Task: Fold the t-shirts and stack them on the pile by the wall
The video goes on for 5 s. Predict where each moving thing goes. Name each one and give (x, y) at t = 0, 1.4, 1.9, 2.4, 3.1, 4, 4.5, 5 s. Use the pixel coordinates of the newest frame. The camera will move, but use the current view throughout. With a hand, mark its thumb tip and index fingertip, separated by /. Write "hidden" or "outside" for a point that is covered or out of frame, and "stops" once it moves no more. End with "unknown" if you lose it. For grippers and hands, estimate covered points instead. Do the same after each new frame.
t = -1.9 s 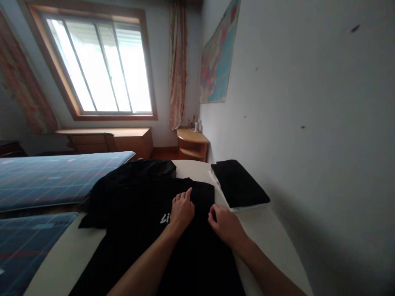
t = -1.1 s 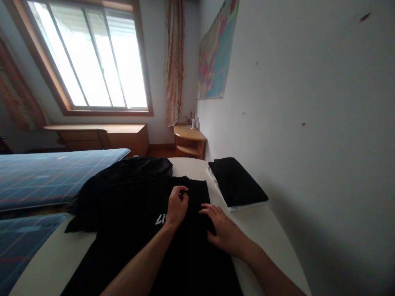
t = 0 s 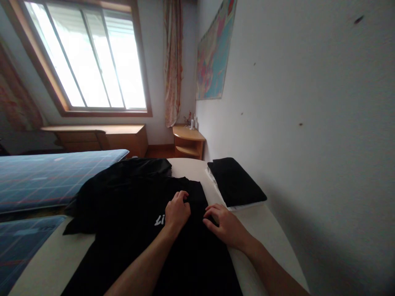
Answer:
left hand: (183, 204)/(188, 196) (184, 207)/(188, 198) (187, 203)/(187, 193) (176, 194)/(178, 190) (183, 197)/(185, 191) (193, 206)/(193, 196) (199, 218)/(202, 204) (199, 205)/(198, 205)
right hand: (205, 220)/(204, 218) (201, 182)/(201, 185) (204, 178)/(200, 178) (200, 180)/(199, 180) (199, 179)/(197, 178) (219, 222)/(213, 220) (224, 226)/(218, 227) (218, 228)/(207, 225)

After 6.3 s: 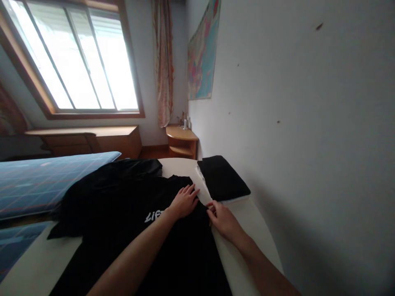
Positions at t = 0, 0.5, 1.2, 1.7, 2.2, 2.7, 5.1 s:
black t-shirt with white and yellow print: (148, 243) (147, 247) (146, 249) (146, 250) (145, 250) (146, 251) (147, 254)
left hand: (197, 200)/(200, 191) (202, 221)/(198, 200) (205, 227)/(202, 203) (204, 228)/(211, 217) (207, 234)/(213, 230) (209, 254)/(217, 234) outside
right hand: (208, 212)/(205, 208) (209, 215)/(208, 203) (213, 236)/(213, 209) (216, 246)/(217, 246) (219, 250)/(216, 244) (220, 247)/(218, 251) (205, 210)/(200, 211)

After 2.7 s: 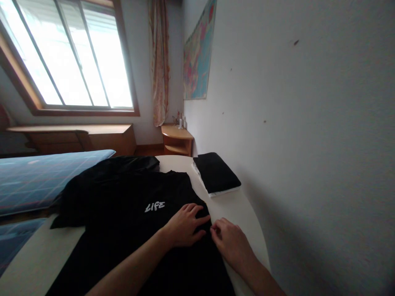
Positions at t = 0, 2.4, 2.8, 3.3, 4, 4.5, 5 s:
black t-shirt with white and yellow print: (148, 235) (149, 238) (149, 236) (149, 233) (150, 231) (149, 234) (139, 234)
left hand: (205, 235)/(212, 219) outside/(238, 289) outside/(221, 281) (190, 182)/(189, 180) (188, 184)/(188, 180) (190, 180)/(189, 180) (173, 181)/(174, 180)
right hand: (214, 230)/(212, 234) (201, 200)/(197, 201) (203, 202)/(201, 195) (201, 202)/(199, 200) (200, 219)/(200, 208) (210, 242)/(206, 230) (171, 277)/(157, 253)

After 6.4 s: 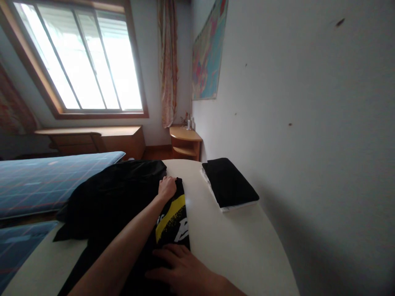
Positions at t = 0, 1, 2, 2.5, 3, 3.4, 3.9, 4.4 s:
black t-shirt with white and yellow print: (142, 245) (142, 242) (142, 242) (142, 244) (139, 252) (135, 265) stops
left hand: (175, 182)/(177, 181) (178, 176)/(181, 176) (178, 178)/(181, 180) (181, 180)/(184, 175) (168, 206)/(165, 201) (162, 213)/(166, 210) (163, 219)/(167, 214) (166, 216)/(171, 213)
right hand: outside/(146, 277) (155, 294)/(146, 280) (155, 292)/(146, 280) outside/(145, 281) outside (151, 291)/(146, 290) outside/(141, 294) (162, 283)/(153, 278)

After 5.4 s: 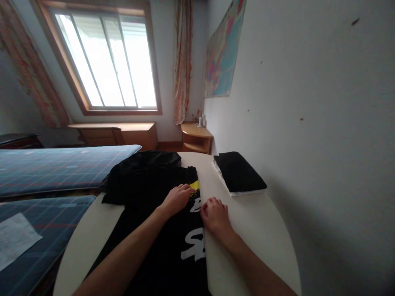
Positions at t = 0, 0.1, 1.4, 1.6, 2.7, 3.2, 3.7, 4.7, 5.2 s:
black t-shirt with white and yellow print: (160, 227) (161, 226) (192, 222) (192, 224) (191, 232) (191, 232) (191, 231) (190, 220) (190, 215)
left hand: (187, 197)/(196, 193) (192, 195)/(201, 193) (209, 187)/(209, 179) (206, 196)/(205, 186) (197, 208)/(200, 197) (196, 203)/(196, 190) (194, 202)/(195, 191) (165, 191)/(167, 186) (165, 192)/(167, 186)
right hand: (203, 208)/(204, 210) (200, 214)/(204, 215) (229, 249)/(235, 248) (237, 269)/(235, 257) outside outside outside/(237, 290) (199, 172)/(198, 170) (200, 169)/(197, 164)

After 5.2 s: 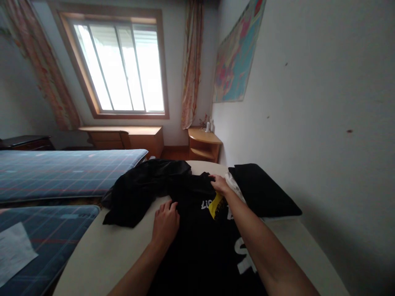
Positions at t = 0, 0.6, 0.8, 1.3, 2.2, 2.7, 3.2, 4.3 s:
left hand: (174, 211)/(177, 204) (172, 208)/(174, 200) (168, 208)/(168, 199) (169, 210)/(171, 207) (174, 216)/(178, 214) (167, 209)/(168, 199) (166, 207)/(170, 203) (165, 211)/(165, 208)
right hand: (212, 183)/(209, 177) (213, 178)/(212, 174) (207, 178)/(209, 175) (192, 183)/(192, 181) (173, 180)/(180, 180) (180, 172)/(181, 167) (183, 182)/(183, 178) (171, 201)/(172, 190)

